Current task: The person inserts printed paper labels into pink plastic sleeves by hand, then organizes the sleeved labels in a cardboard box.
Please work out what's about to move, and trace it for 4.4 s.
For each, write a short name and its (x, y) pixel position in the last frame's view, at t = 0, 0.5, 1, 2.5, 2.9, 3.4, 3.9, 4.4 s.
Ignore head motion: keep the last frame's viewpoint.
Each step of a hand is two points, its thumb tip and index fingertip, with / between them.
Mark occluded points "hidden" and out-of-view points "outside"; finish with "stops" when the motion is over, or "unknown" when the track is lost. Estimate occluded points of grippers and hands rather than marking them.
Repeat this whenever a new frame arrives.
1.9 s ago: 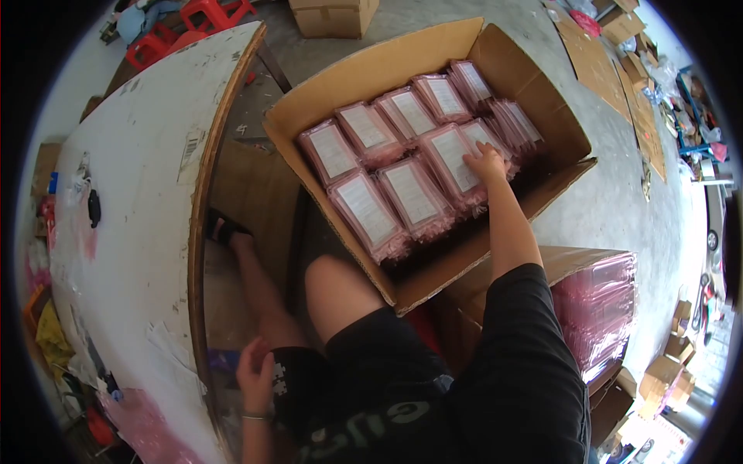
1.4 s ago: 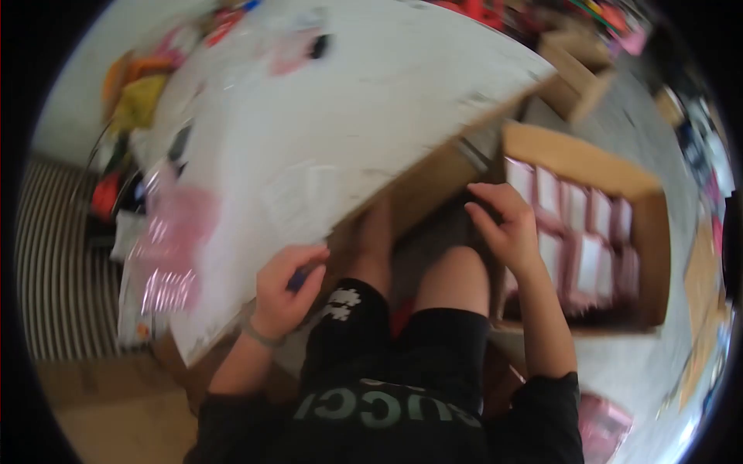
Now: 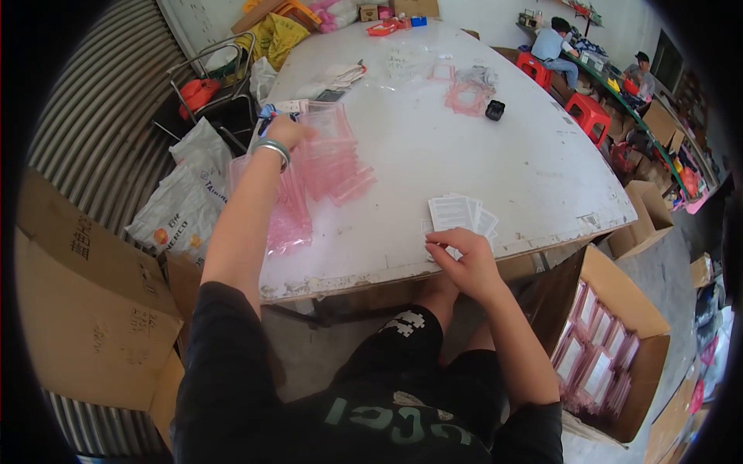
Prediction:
pink plastic sleeve: (323, 128) (418, 202) (426, 227) (376, 239) (368, 238) (376, 235) (379, 232) (386, 224)
printed paper label: hidden hidden hidden hidden (460, 219) (451, 233) (483, 234) (433, 263)
left hand: (309, 130)/(298, 135) (381, 180)/(422, 179) (368, 210)/(430, 202) (319, 231)/(378, 216) (317, 212)/(388, 206) (337, 212)/(399, 217) (339, 213)/(395, 216) (352, 212)/(411, 211)
right hand: (431, 248)/(430, 239) (456, 242)/(455, 224) (462, 267)/(472, 240) (362, 287)/(368, 273) (440, 270)/(450, 233) (464, 270)/(464, 267) (543, 262)/(544, 249) (473, 279)/(476, 267)

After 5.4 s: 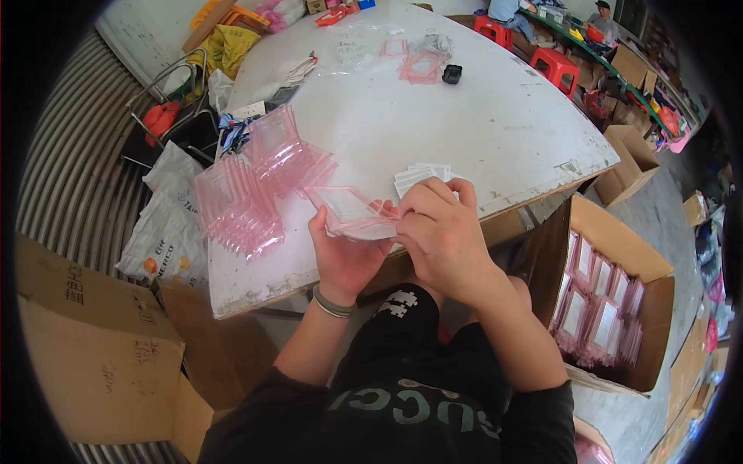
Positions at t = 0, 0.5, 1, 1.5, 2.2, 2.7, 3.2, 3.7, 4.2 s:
pink plastic sleeve: (351, 210) (350, 212) (332, 209) (334, 221) (356, 229) (378, 226) (604, 258) hidden hidden
printed paper label: (374, 230) (374, 236) (361, 234) (343, 229) (359, 229) (381, 222) (606, 257) hidden hidden
printed paper label: hidden hidden (393, 182) (377, 161) stops
left hand: (320, 204)/(366, 191) (311, 207)/(366, 189) (295, 213)/(350, 190) (301, 243)/(362, 192) (322, 253)/(393, 201) (337, 260)/(390, 212) (337, 198)/(334, 171) (228, 153)/(213, 165) (296, 134)/(265, 130)
right hand: (410, 238)/(411, 238) (428, 235)/(427, 230) (429, 239)/(427, 222) (389, 291)/(385, 271) (412, 289)/(415, 277) (406, 295)/(397, 263) (607, 292)/(613, 285) (587, 276)/(596, 269) (515, 249)/(520, 237)

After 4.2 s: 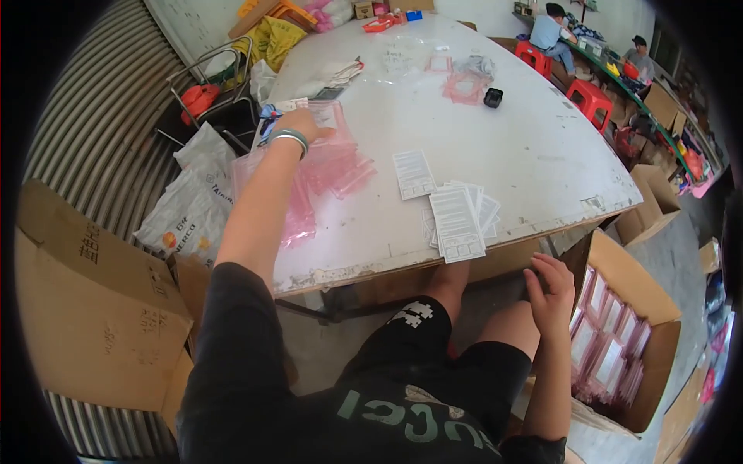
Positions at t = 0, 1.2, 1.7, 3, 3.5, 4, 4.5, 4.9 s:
pink plastic sleeve: (325, 126) (410, 207) (384, 204) (381, 191) (383, 197) (397, 210) (395, 220) (410, 214)
printed paper label: (456, 224) (456, 224) (456, 224) (450, 217) (451, 245) (407, 225) (397, 213) (413, 210)
left hand: (335, 133)/(304, 125) (345, 194)/(419, 181) (338, 200)/(396, 176) (330, 177)/(391, 177) (333, 181)/(394, 178) (347, 204)/(427, 187) (362, 232)/(421, 193) (389, 235)/(442, 193)
right hand: (531, 272)/(537, 262) (436, 254)/(437, 224) (420, 271)/(428, 243) (462, 259)/(458, 252) (512, 275)/(515, 251) (451, 274)/(454, 254) (447, 286)/(446, 267) (451, 278)/(453, 250)

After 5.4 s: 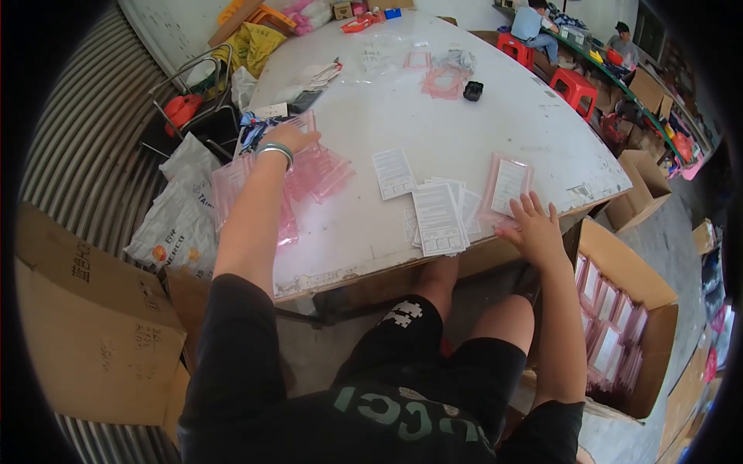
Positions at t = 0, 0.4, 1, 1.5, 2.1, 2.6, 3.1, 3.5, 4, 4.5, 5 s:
pink plastic sleeve: (300, 133) (316, 129) (363, 205) (361, 208) (347, 226) (348, 226) (339, 247) (318, 204) (339, 212) stops
printed paper label: (439, 218) (439, 218) (439, 218) (439, 218) (439, 218) (439, 218) (439, 218) (439, 218) (438, 216) (298, 268) (431, 230)
left hand: (320, 133)/(288, 133) (284, 99)/(330, 108) (327, 173)/(380, 173) (337, 198)/(381, 185) (323, 238)/(344, 189) (338, 240)/(362, 190) (350, 299)/(379, 190) (284, 217)/(340, 187) (304, 207)/(361, 197) (316, 204)/(370, 194) (297, 205)/(354, 196)
right hand: (508, 227)/(517, 202) (409, 228)/(425, 180) (414, 251)/(413, 223) (415, 256)/(425, 223) (378, 303)/(386, 249) (372, 305)/(387, 219) (428, 252)/(390, 246) (436, 256)/(441, 231) (467, 229)/(463, 227) (490, 254)/(496, 244) (459, 257)/(460, 259)

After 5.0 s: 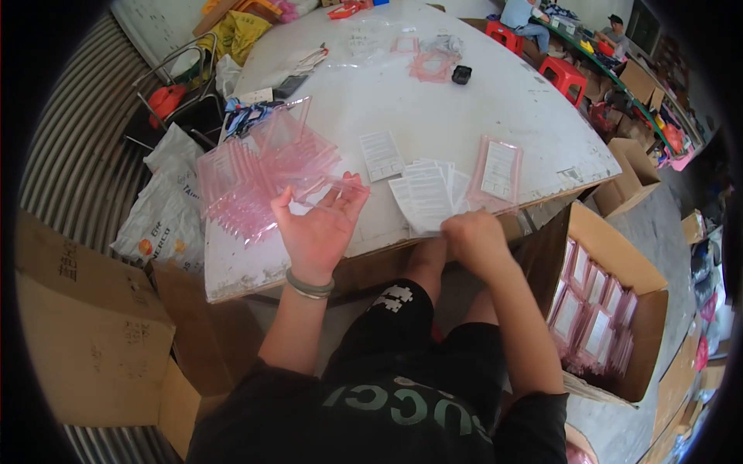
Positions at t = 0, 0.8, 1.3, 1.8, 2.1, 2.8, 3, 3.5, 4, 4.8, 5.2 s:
pink plastic sleeve: (325, 193) (338, 189) (322, 191) (319, 194) (327, 199) (340, 201) (368, 216) (495, 163) stops
printed paper label: (425, 205) (411, 221) (332, 243) (336, 218) (326, 193) (341, 196) (371, 211) (495, 157) stops
pink plastic sleeve: (286, 125) (286, 125) (286, 125) (286, 125) (286, 125) (286, 125) (286, 125) (291, 119) (368, 174) (364, 192) (355, 206)
left hand: (284, 186)/(342, 176) (296, 182)/(364, 169) (289, 193)/(356, 175) (287, 209)/(346, 170) (304, 228)/(367, 176) (313, 217)/(377, 177) (335, 214)/(403, 194) (308, 123)/(277, 118) (344, 160)/(374, 173) (363, 214)/(349, 177) (351, 201)/(385, 181)
right hand: (450, 237)/(451, 239) (484, 239)/(471, 222) (405, 258)/(400, 233) (401, 251)/(398, 231) (389, 243)/(394, 223) (397, 263)/(387, 234) (416, 258)/(403, 220) (476, 214)/(480, 179) (365, 265)/(376, 199) (418, 235)/(421, 190) (410, 247)/(407, 225)

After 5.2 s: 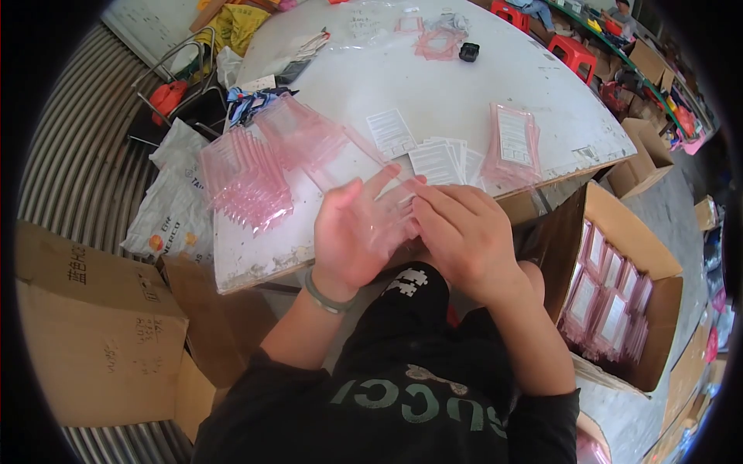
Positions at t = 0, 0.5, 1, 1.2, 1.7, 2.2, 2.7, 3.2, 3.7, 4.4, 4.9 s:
printed paper label: (435, 166) (435, 166) (435, 166) (435, 166) (435, 166) (438, 174) (441, 167) (346, 176) (377, 177) (301, 111) (249, 154)
left hand: (357, 182)/(393, 160) (340, 178)/(409, 170) (342, 184)/(400, 166) (347, 186)/(399, 164) (303, 170)/(375, 156) (306, 171)/(386, 157) (312, 166)/(390, 156) (312, 170)/(380, 152) (318, 174)/(370, 157) (328, 177)/(409, 163) (305, 182)/(402, 156)
right hand: (422, 230)/(418, 206) (421, 231)/(424, 206) (360, 274)/(372, 194) (369, 275)/(375, 191) (443, 217)/(443, 187) (453, 219)/(447, 208) (469, 177)/(468, 170) (469, 203)/(472, 174) (488, 237)/(492, 207) (447, 255)/(433, 218) (442, 264)/(434, 234)

